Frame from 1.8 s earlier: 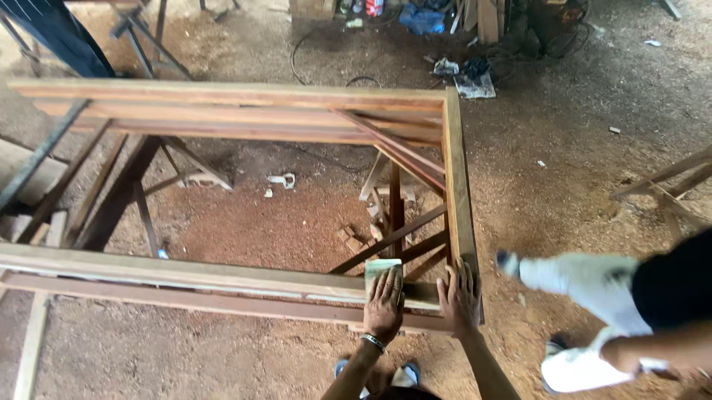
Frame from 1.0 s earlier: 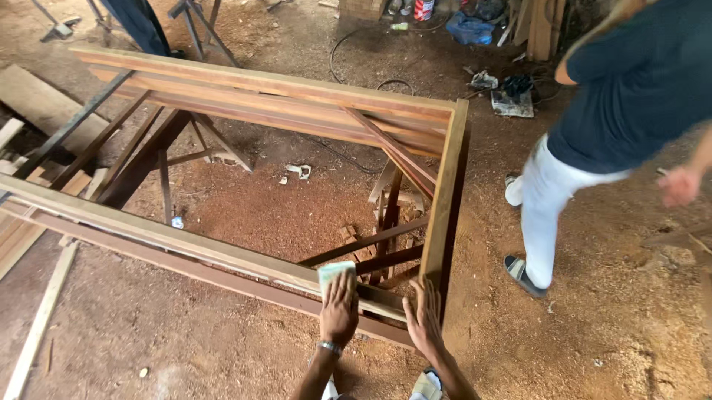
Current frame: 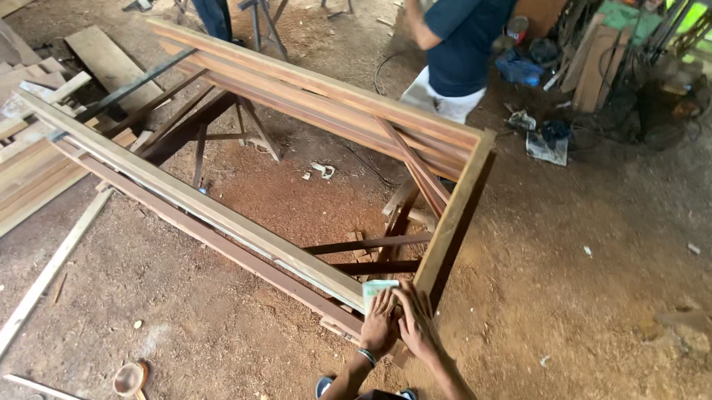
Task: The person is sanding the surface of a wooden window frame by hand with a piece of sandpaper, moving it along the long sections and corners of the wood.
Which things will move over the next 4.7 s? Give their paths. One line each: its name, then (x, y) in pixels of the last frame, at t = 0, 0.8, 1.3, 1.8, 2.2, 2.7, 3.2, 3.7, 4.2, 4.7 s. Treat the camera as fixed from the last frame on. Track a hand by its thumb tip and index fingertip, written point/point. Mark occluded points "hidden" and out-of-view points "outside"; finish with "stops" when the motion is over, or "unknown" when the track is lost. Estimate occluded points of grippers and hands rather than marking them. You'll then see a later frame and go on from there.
pale green sandpaper: (380, 293) (384, 300) (392, 303) (408, 296) (415, 294) (406, 292) (411, 299) (417, 304) (417, 298) (409, 294)
left hand: (400, 310)/(396, 291) (366, 298)/(362, 278) (374, 291)/(361, 274) (381, 287)/(363, 272) (381, 293)/(367, 278) (416, 337)/(393, 320) (417, 333)/(399, 317) (419, 326)/(396, 319) stops
right hand: (405, 313)/(399, 292) (402, 311)/(385, 290) (406, 316)/(399, 313) (427, 322)/(403, 304) (416, 312)/(406, 299) (411, 316)/(405, 293) (414, 324)/(405, 304) (426, 318)/(409, 307) (424, 318)/(408, 303) (415, 314)/(400, 297)

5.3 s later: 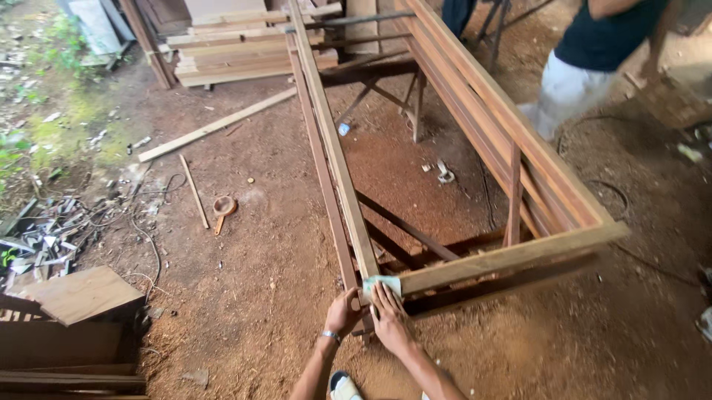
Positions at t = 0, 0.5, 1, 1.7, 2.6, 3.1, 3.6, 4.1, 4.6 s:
left hand: (370, 309)/(360, 290) (371, 303)/(355, 283) (371, 305)/(356, 285) (368, 307)/(355, 289) (367, 327)/(349, 302) (405, 377)/(406, 356) (408, 384)/(416, 381) (381, 318)/(372, 284) (381, 323)/(367, 285)
right hand: (374, 308)/(375, 285) (380, 302)/(378, 282) (386, 302)/(378, 278) (382, 306)/(379, 287) (392, 305)/(383, 282) (383, 299)/(375, 278) (379, 305)/(372, 281) (398, 308)/(385, 286) (392, 300)/(385, 278)

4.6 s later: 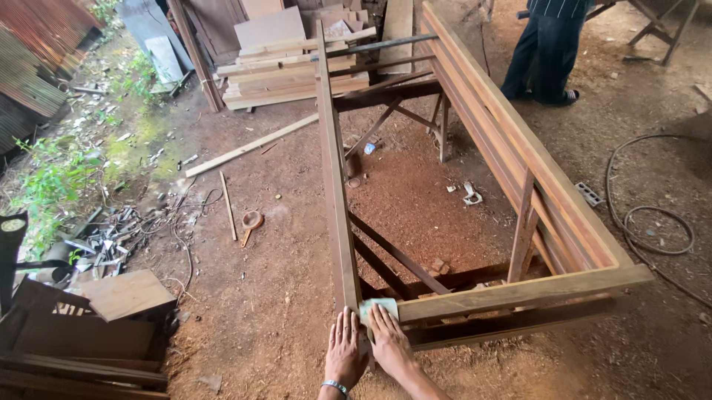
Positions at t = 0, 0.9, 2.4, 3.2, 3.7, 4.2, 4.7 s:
pale green sandpaper: (378, 310) (393, 313) (379, 300) (366, 307) (364, 307) (373, 311) (382, 301)
left hand: (362, 353)/(351, 312) (379, 347)/(353, 311) (347, 331)/(340, 305) stops
right hand: (377, 330)/(372, 306) (394, 336)/(387, 312) (374, 318)/(370, 296) (362, 328)/(355, 303) (368, 330)/(355, 306) (367, 329)/(363, 309) (373, 318)/(375, 296)

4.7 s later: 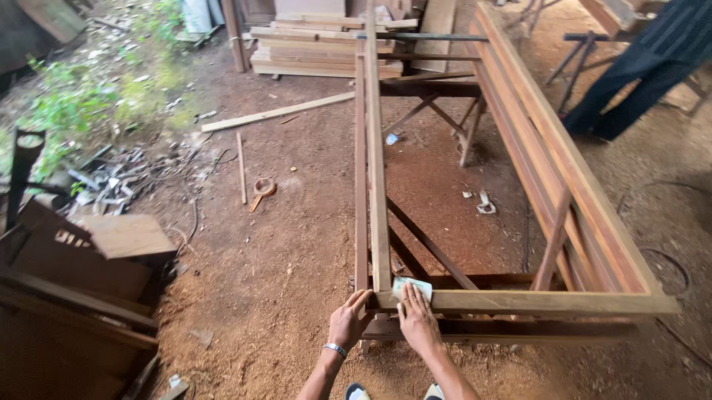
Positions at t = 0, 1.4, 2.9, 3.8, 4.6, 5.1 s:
pale green sandpaper: (412, 290) (426, 299) (461, 305) (534, 290) (556, 299) (545, 314)
left hand: (374, 312)/(369, 290) (382, 318)/(370, 297) (377, 316)/(377, 294) (478, 327)/(462, 293) (479, 332)/(460, 296) (482, 328)/(480, 293)
right hand: (400, 304)/(405, 284) (398, 311)/(413, 287) (447, 321)/(444, 307) (521, 297)/(520, 277) (543, 306)/(543, 293) (522, 322)/(535, 304)

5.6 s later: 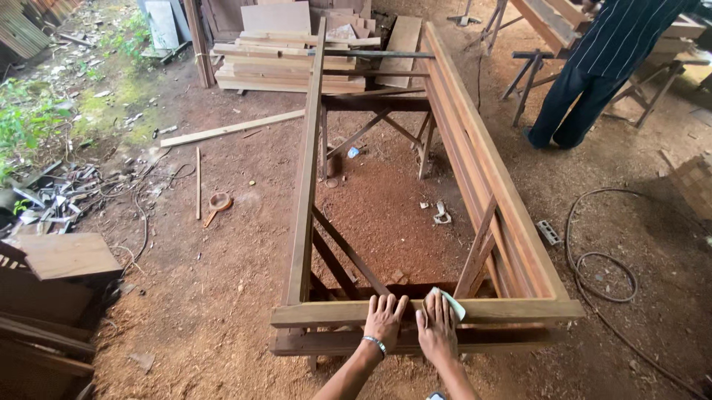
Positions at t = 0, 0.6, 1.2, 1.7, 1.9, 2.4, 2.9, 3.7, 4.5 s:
pale green sandpaper: (445, 303) (450, 314) (456, 304) (456, 303) (457, 308) (460, 301) (474, 296) (470, 298) (464, 299)
left hand: (393, 326)/(404, 292) (398, 327)/(396, 295) (390, 334)/(397, 295) (400, 326)/(400, 293) (411, 326)/(398, 296) (435, 323)/(428, 290) (440, 325)/(424, 293) (436, 324)/(425, 296) (426, 320)/(428, 293)
right hand: (420, 310)/(434, 289) (428, 323)/(436, 300) (437, 306)/(445, 290) (438, 313)/(443, 294) (445, 323)/(444, 303) (446, 312)/(447, 294) (462, 306)/(462, 290) (453, 305)/(454, 291) (442, 308)/(446, 287)

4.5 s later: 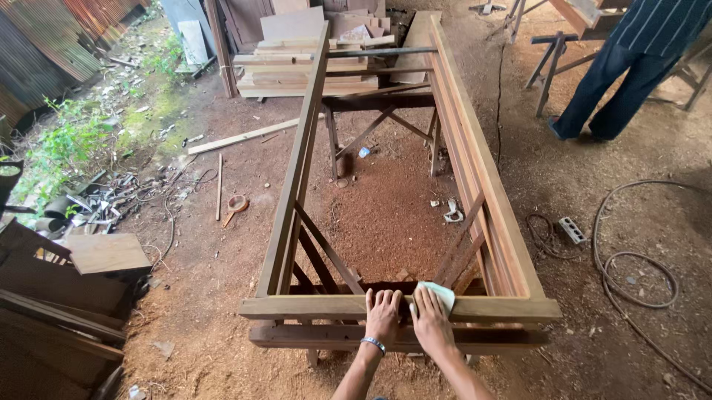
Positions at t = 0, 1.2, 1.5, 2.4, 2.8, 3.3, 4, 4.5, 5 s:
pale green sandpaper: (435, 296) (426, 297) (463, 291) (480, 297) (445, 297) (458, 298) (498, 299) (510, 300) (528, 295)
left hand: (396, 315)/(398, 289) (402, 315)/(397, 286) (407, 321)/(407, 289) (406, 322)/(403, 286) (413, 324)/(402, 287) (408, 318)/(405, 287) (408, 324)/(401, 294) (424, 323)/(406, 291) (483, 334)/(471, 295)
right hand: (412, 304)/(418, 283) (404, 303)/(407, 290) (445, 297)/(450, 291) (458, 294)/(459, 292) (420, 298)/(425, 293) (435, 319)/(441, 295) (471, 301)/(479, 283) (488, 314)/(494, 289) (513, 314)/(514, 288)

